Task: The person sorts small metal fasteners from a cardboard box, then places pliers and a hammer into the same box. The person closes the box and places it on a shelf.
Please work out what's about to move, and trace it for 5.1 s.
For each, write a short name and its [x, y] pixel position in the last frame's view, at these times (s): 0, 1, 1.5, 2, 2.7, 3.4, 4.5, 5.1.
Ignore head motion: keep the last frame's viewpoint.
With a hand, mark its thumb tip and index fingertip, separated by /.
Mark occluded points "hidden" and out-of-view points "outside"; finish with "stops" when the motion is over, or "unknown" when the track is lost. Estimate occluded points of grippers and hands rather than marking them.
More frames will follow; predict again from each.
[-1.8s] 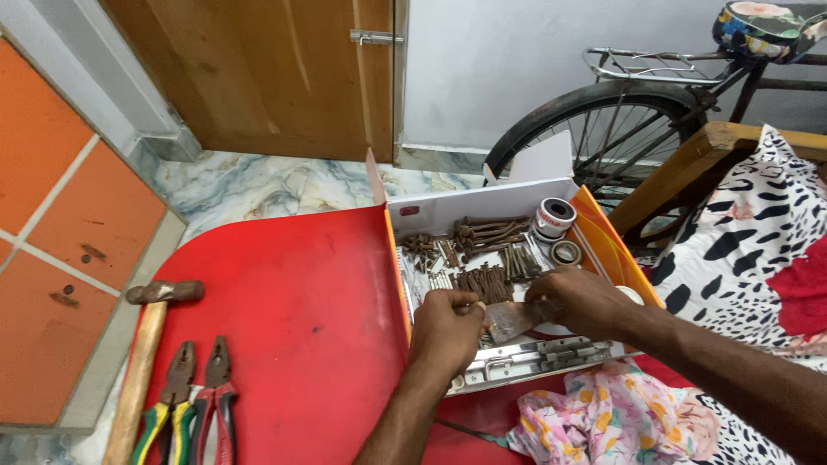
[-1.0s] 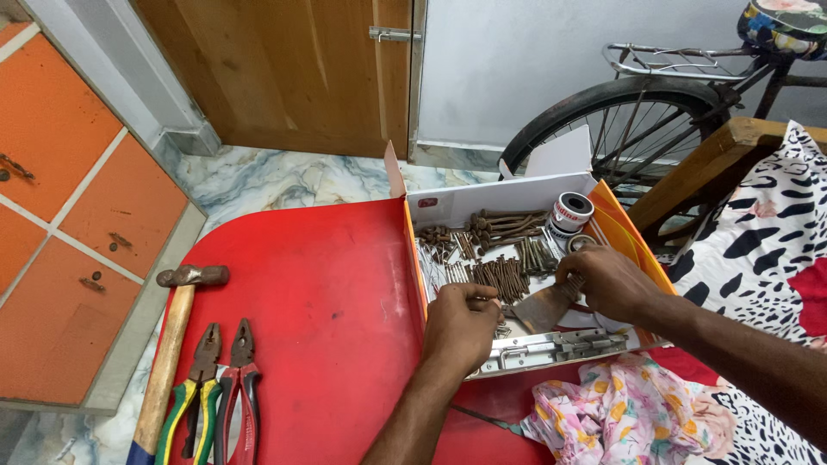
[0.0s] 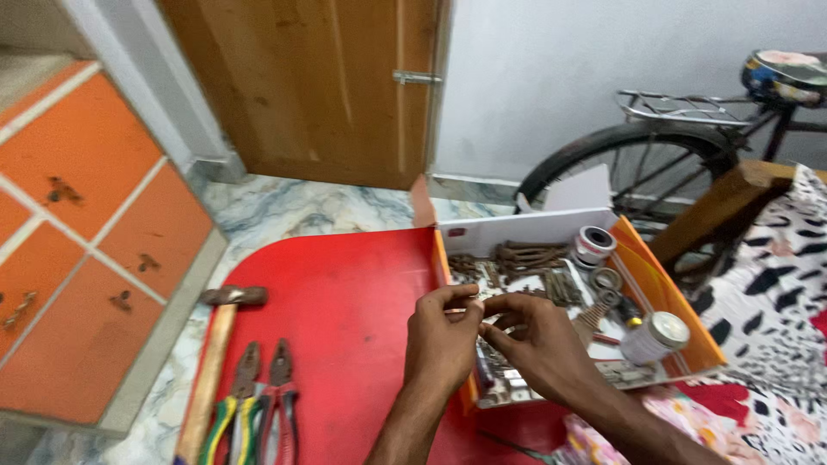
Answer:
red and black pliers: [278, 394] [283, 393] [364, 312] [476, 284] [578, 279] [557, 288] [524, 269] [529, 275]
left hand: [477, 303]/[473, 294] [292, 438]/[275, 411] [359, 351]/[367, 330] [474, 315]/[481, 300] [560, 278]/[555, 293] [518, 289]/[507, 282] [493, 276]/[485, 272] [499, 283]/[480, 281]
right hand: [484, 330]/[480, 310] [314, 412]/[324, 431] [409, 343]/[399, 342] [486, 321]/[465, 327] [568, 309]/[575, 302] [574, 321]/[558, 283] [548, 290]/[526, 257] [550, 297]/[529, 266]

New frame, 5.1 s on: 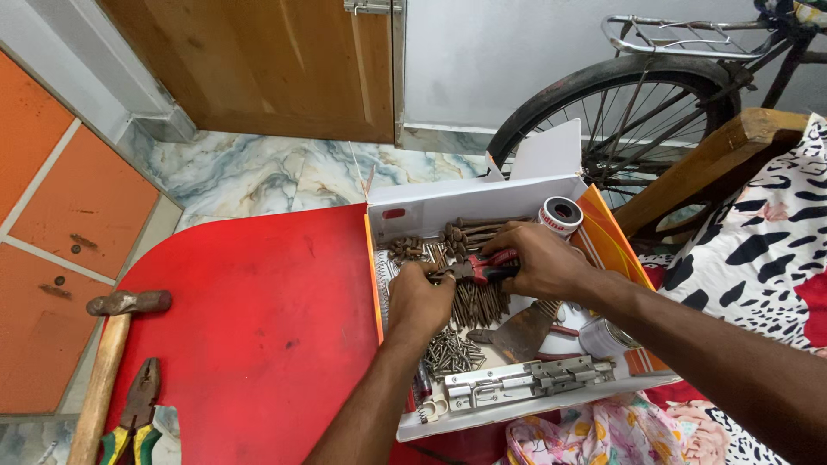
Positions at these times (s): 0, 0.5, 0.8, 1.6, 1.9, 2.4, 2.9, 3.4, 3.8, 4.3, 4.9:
red and black pliers: [481, 267] [479, 269] [475, 265] [478, 260] [476, 259] [506, 245] [512, 269] [501, 270] [506, 266] [501, 275] [507, 288]
left hand: [449, 275]/[430, 271] [451, 283]/[438, 271] [445, 277]/[434, 262] [451, 270]/[436, 251] [444, 274]/[427, 253] [451, 272]/[430, 249] [468, 288]/[446, 262] [464, 293]/[444, 265] [470, 294]/[450, 265] [458, 299]/[440, 267] [260, 342]/[256, 319]
right hand: [509, 289]/[486, 252] [511, 290]/[489, 253] [508, 283]/[485, 245] [514, 280]/[493, 239] [513, 279]/[492, 238] [509, 276]/[528, 243] [497, 298]/[539, 292] [489, 296]/[524, 298] [492, 303]/[527, 294] [493, 314]/[529, 305] [262, 369]/[273, 334]

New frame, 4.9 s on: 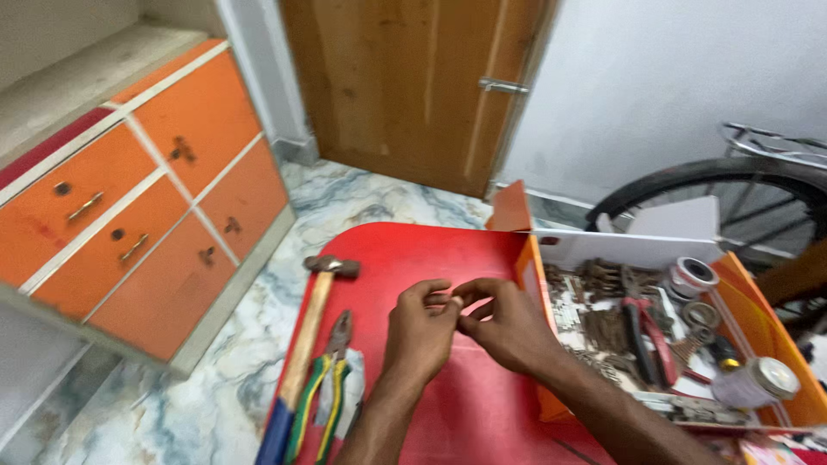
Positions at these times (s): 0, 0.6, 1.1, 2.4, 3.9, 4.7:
red and black pliers: [641, 316] [641, 316] [641, 316] [641, 316] [648, 290] [645, 294]
green and yellow pliers: [331, 363] [361, 354] [485, 294] [600, 288] [677, 299] [678, 302]
left hand: [455, 301]/[444, 286] [353, 355]/[345, 348] [468, 324]/[478, 328] [596, 308]/[596, 308] [670, 331]/[645, 299] [666, 336]/[645, 309]
right hand: [455, 320]/[458, 299] [367, 372]/[372, 391] [519, 329]/[506, 336] [610, 325]/[609, 319] [678, 343]/[698, 318] [667, 326]/[692, 297]

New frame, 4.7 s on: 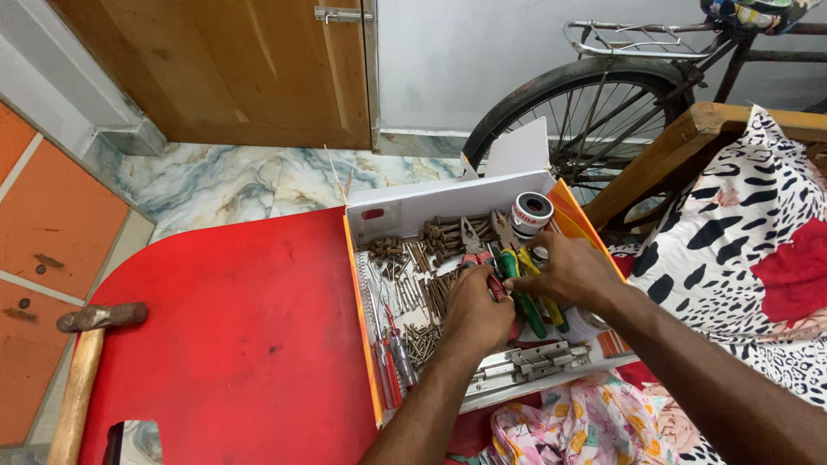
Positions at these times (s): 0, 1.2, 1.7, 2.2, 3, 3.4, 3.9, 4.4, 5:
red and black pliers: [478, 262] [480, 261] [476, 292] stops
wooden-handled hammer: [76, 398] [76, 398] [76, 398] [108, 453] [174, 396] [218, 378] [521, 314] [517, 254] [488, 275]
left hand: [507, 300]/[488, 273] [516, 306]/[486, 268] [391, 281]/[370, 257] [127, 435]/[99, 411] [166, 413]/[205, 425] [227, 390]/[267, 428] [393, 237]/[442, 259] [432, 250]/[424, 259] [430, 293]/[366, 238]
right hand: [509, 287]/[533, 245] [519, 300]/[525, 251] [381, 309]/[378, 280] [132, 411]/[145, 425] [122, 363]/[144, 375] [224, 305]/[222, 291] [460, 182]/[456, 186] [470, 287]/[438, 258] [435, 292]/[418, 271]

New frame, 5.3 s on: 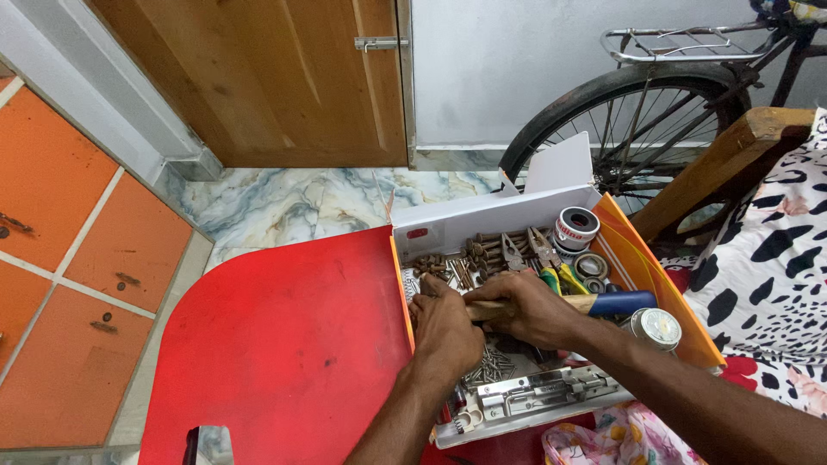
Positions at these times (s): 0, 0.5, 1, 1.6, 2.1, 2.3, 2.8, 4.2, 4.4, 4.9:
wooden-handled hammer: [532, 307] [530, 304] [520, 305] [462, 314] stops
orange and white cardboard box: [540, 316] [540, 316] [540, 316] [541, 311] [495, 323] [460, 328] stops
pink floral cloth: [620, 442] [620, 442] [620, 442] [620, 442] [620, 442] [620, 442] [620, 442] [661, 285] [738, 317] [686, 356]
thin hacksaw blade: [531, 441] [531, 441] [531, 441] [531, 441] [531, 441] [531, 441] [531, 441] [531, 441] [531, 441] [605, 453]
left hand: [475, 336]/[422, 277] [479, 326]/[437, 282] [437, 325]/[434, 272] [426, 351]/[407, 275] [369, 349]/[356, 284] [338, 361]/[330, 293] [498, 337]/[491, 293] [653, 285]/[603, 234] [741, 371]/[719, 292] outside/[647, 440]
right hand: [474, 321]/[465, 302] [481, 323]/[461, 297] [594, 281]/[588, 270] [647, 273]/[642, 226] [595, 278]/[587, 230] [566, 281]/[555, 234] [666, 371]/[684, 338] [687, 303]/[665, 261] [776, 330]/[765, 314] [696, 392]/[721, 330]

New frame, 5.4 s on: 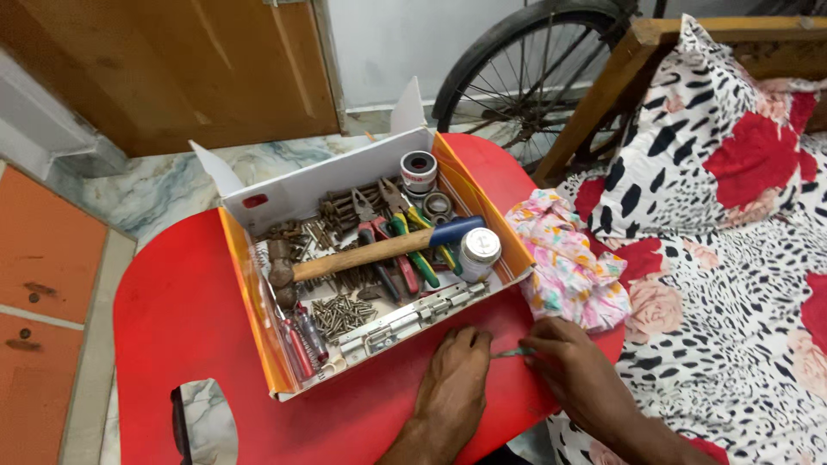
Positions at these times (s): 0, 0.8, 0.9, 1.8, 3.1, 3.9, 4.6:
thin hacksaw blade: [498, 354] [503, 365] [489, 348] [313, 325] [323, 324] stops
left hand: [468, 376]/[486, 343] [483, 375]/[490, 366] [469, 348]/[479, 338] [229, 321]/[238, 306] [292, 301]/[303, 298] [384, 208]/[369, 175] [212, 148]/[180, 155]
right hand: [526, 363]/[519, 348] [526, 362]/[518, 357] [513, 346]/[514, 344] [344, 318]/[334, 315] [322, 284]/[331, 297] [388, 165]/[354, 205] [395, 84]/[400, 109]

